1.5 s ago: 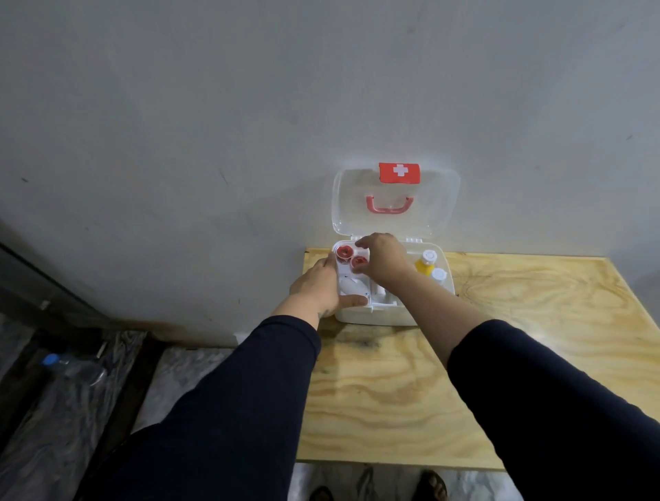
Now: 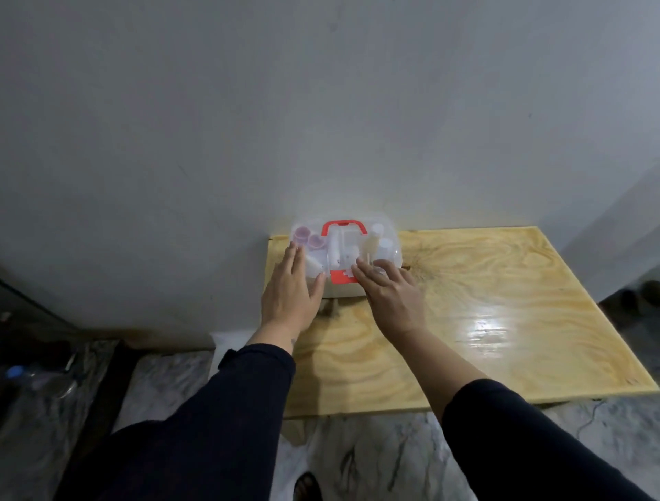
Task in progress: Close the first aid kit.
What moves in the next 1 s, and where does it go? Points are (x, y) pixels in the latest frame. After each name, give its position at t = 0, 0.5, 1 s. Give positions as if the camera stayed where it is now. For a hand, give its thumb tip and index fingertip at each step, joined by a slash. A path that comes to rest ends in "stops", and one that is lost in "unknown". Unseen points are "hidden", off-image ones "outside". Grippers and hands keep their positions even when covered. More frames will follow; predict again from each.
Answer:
left hand: (323, 270)/(299, 241) (344, 272)/(324, 226) (342, 273)/(324, 225)
right hand: (370, 295)/(357, 271) (360, 279)/(376, 231) (360, 278)/(376, 230)

